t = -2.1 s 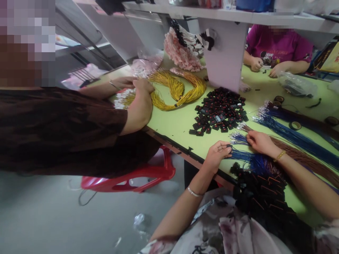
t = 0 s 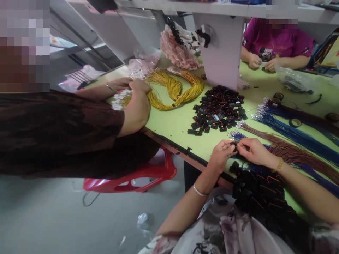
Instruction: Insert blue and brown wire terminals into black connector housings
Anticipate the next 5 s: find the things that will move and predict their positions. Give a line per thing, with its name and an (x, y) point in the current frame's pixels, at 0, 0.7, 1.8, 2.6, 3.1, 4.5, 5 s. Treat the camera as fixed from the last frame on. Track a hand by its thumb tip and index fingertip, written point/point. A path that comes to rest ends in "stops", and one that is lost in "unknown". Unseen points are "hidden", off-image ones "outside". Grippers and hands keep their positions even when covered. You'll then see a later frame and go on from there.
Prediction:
dark blue wire: (238, 147) (249, 145) hidden hidden hidden hidden hidden
brown wire: hidden (252, 131) (245, 144) (244, 143) (244, 145) hidden hidden
left hand: (237, 147)/(234, 143) (238, 144)/(236, 141) (238, 143)/(237, 139) (239, 144)/(236, 139) (240, 145)/(237, 142) (275, 187)/(279, 184) (203, 139)/(205, 138)
right hand: (239, 148)/(241, 153) (257, 130)/(258, 132) (245, 144)/(247, 147) (244, 145)/(246, 148) (243, 146)/(245, 149) (238, 152)/(240, 154) (240, 151)/(241, 155)

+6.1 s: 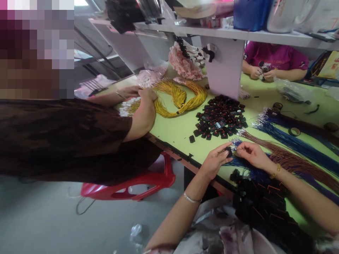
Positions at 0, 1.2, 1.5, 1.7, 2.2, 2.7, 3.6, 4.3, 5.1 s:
black connector housing: (229, 152) (236, 154) (236, 155) (236, 155) (234, 156) (236, 151) (238, 151) (240, 153) (239, 154)
blue wire: (237, 152) (242, 155) (243, 156) (244, 156) (246, 160) (248, 159) hidden hidden hidden
dark blue wire: hidden hidden hidden hidden (247, 146) (242, 143) (243, 152) (248, 154) (253, 153)
left hand: (231, 152)/(232, 145) (236, 152)/(235, 149) (237, 152)/(235, 150) (239, 154)/(236, 152) (237, 154)/(235, 152) (237, 150)/(235, 146) (239, 151)/(237, 146) (242, 152)/(239, 150) (241, 152)/(239, 150)
right hand: (238, 152)/(238, 154) (240, 156)/(243, 160) (240, 156)/(242, 161) (240, 156)/(244, 161) (253, 144)/(253, 147) (243, 145)/(244, 147) (244, 153)/(247, 157) (247, 146)/(247, 150) (255, 133)/(256, 136)

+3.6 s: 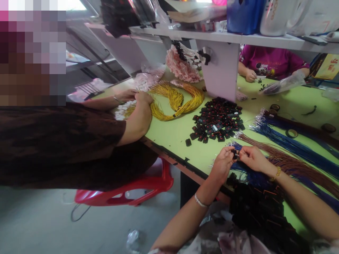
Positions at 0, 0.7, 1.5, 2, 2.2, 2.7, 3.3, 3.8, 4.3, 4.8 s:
dark blue wire: (240, 155) (245, 157) (250, 156) hidden hidden hidden hidden hidden hidden hidden
brown wire: hidden hidden (248, 138) (241, 137) (243, 147) (242, 153) (243, 156) hidden hidden hidden
left hand: (235, 154)/(234, 149) (239, 155)/(235, 153) (238, 155)/(235, 153) (237, 154)/(234, 151) (236, 154)/(234, 150) (234, 154)/(234, 150) (239, 155)/(236, 152) (291, 200)/(295, 196) (219, 155)/(225, 152) (192, 144)/(196, 141)
right hand: (241, 156)/(244, 160) (244, 149)/(244, 153) (252, 135)/(254, 138) (243, 137)/(243, 140) (243, 149)/(243, 152) (243, 155)/(245, 159) (243, 158)/(244, 162) (241, 157)/(244, 159) (238, 158)/(239, 161) (238, 155)/(238, 156)

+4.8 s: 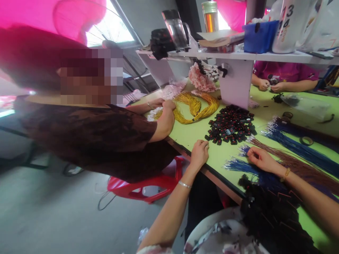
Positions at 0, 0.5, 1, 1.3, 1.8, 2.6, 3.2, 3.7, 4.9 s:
black connector housing: (204, 143) (238, 154) (238, 154) (239, 156) (241, 158) (242, 159) (244, 154) stops
blue wire: hidden (245, 154) (245, 155) (245, 157) (246, 159) (248, 160) (256, 166) hidden hidden
dark blue wire: hidden hidden hidden hidden hidden hidden (253, 149) (249, 153) (248, 155)
left hand: (207, 145)/(210, 143) (239, 149)/(240, 148) (238, 151)/(239, 150) (239, 151)/(240, 151) (241, 153)/(240, 155) (243, 153)/(242, 154) (245, 152)/(244, 149) (243, 152)/(243, 149) (244, 153)/(242, 151)
right hand: (250, 157)/(249, 159) (245, 155)/(246, 157) (246, 158)/(247, 160) (246, 159)/(247, 160) (245, 159)/(246, 161) (246, 158)/(248, 162) (257, 147)/(257, 150) (249, 155)/(251, 157) (247, 155)/(248, 159)

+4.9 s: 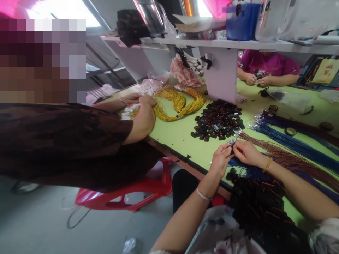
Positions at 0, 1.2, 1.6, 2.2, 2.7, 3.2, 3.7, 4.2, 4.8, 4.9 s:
dark blue wire: (237, 149) (247, 150) hidden hidden hidden hidden hidden hidden hidden hidden
brown wire: hidden (249, 140) (243, 135) (243, 145) (243, 146) (243, 149) hidden hidden hidden hidden
left hand: (233, 148)/(230, 146) (236, 148)/(233, 147) (238, 143)/(236, 142) (235, 145)/(235, 143) (236, 145)/(236, 143) (239, 147)/(238, 145) (296, 195)/(294, 182) (244, 153)/(248, 152) (220, 144)/(223, 140) (218, 144)/(220, 140)
right hand: (235, 150)/(236, 154) (254, 136)/(254, 139) (244, 134)/(245, 138) (242, 147)/(243, 149) (242, 148)/(243, 150) (243, 150)/(243, 153) (244, 148)/(246, 152) unknown

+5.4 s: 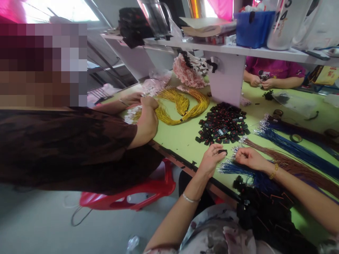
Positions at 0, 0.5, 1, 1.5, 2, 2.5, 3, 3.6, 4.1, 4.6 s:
black connector housing: (224, 152) (232, 154) (232, 151) (236, 153) (237, 156) (234, 165) (236, 161) (240, 158) stops
blue wire: (235, 157) (240, 155) (242, 154) (243, 156) (242, 157) (247, 168) (248, 166) hidden hidden hidden
dark blue wire: hidden hidden hidden hidden hidden (246, 152) (247, 152) (246, 156) (247, 160) (245, 160)
left hand: (226, 153)/(224, 147) (235, 155)/(233, 150) (235, 153)/(235, 145) (237, 154)/(237, 148) (239, 155)/(237, 152) (237, 161)/(236, 158) (238, 159)/(237, 156) (240, 156)/(240, 153) stops
right hand: (237, 161)/(239, 162) (243, 159)/(244, 160) (244, 157)/(245, 158) (244, 157)/(246, 160) (242, 159)/(243, 162) (249, 153)/(251, 154) (251, 151)/(253, 154) (248, 160)/(248, 161) stops

